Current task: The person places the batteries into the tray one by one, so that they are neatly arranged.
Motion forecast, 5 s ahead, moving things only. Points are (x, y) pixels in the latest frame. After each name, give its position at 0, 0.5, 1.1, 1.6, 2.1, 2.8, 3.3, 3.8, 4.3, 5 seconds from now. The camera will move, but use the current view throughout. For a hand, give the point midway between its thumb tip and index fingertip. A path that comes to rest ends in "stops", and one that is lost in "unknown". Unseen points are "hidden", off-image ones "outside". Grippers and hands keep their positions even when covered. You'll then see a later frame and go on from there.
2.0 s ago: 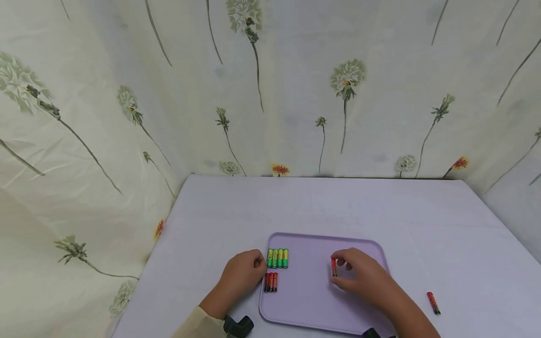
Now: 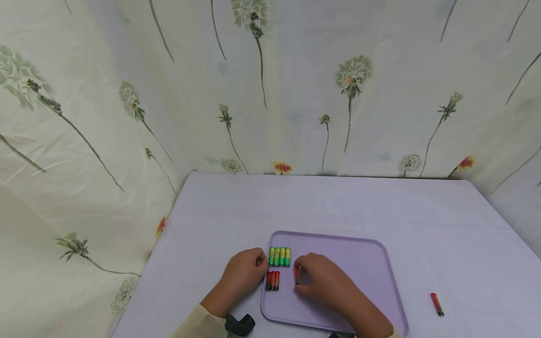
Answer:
red and black battery: (298, 275) (293, 276) (290, 278) (284, 282) stops
right hand: (305, 275) (300, 275) (298, 279) (292, 282) (290, 281) (289, 280) (288, 279) (296, 273) (309, 267) (335, 256)

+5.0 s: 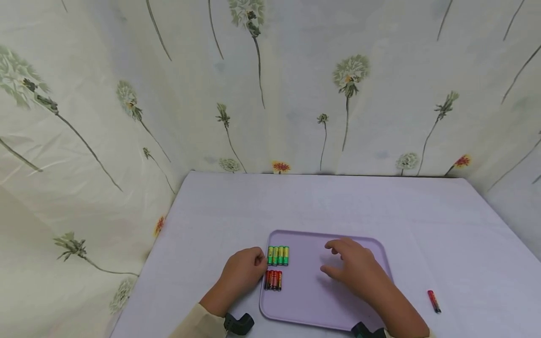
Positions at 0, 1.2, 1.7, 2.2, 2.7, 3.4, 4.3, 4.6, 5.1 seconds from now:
red and black battery: (434, 301) (434, 301) (434, 301) (434, 301) (434, 301) (434, 301) (436, 301) (436, 299) (433, 284)
right hand: (333, 254) (416, 261) (423, 276) (426, 282) (426, 285) (427, 292) (429, 296) (430, 293) (427, 278)

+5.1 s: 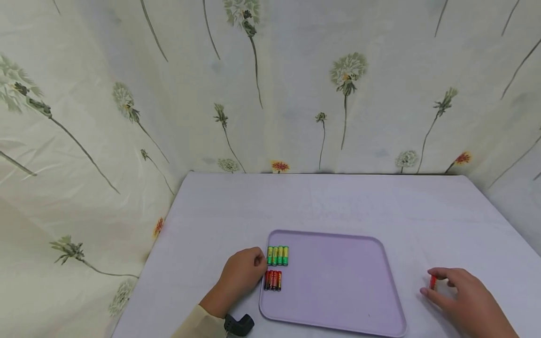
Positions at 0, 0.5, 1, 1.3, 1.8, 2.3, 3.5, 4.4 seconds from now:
red and black battery: (433, 283) (409, 270) (387, 267) (369, 264) (345, 266) (327, 269) (291, 277) (286, 280)
right hand: (427, 277) (406, 266) (385, 263) (368, 261) (346, 262) (329, 265) (296, 274) (291, 278)

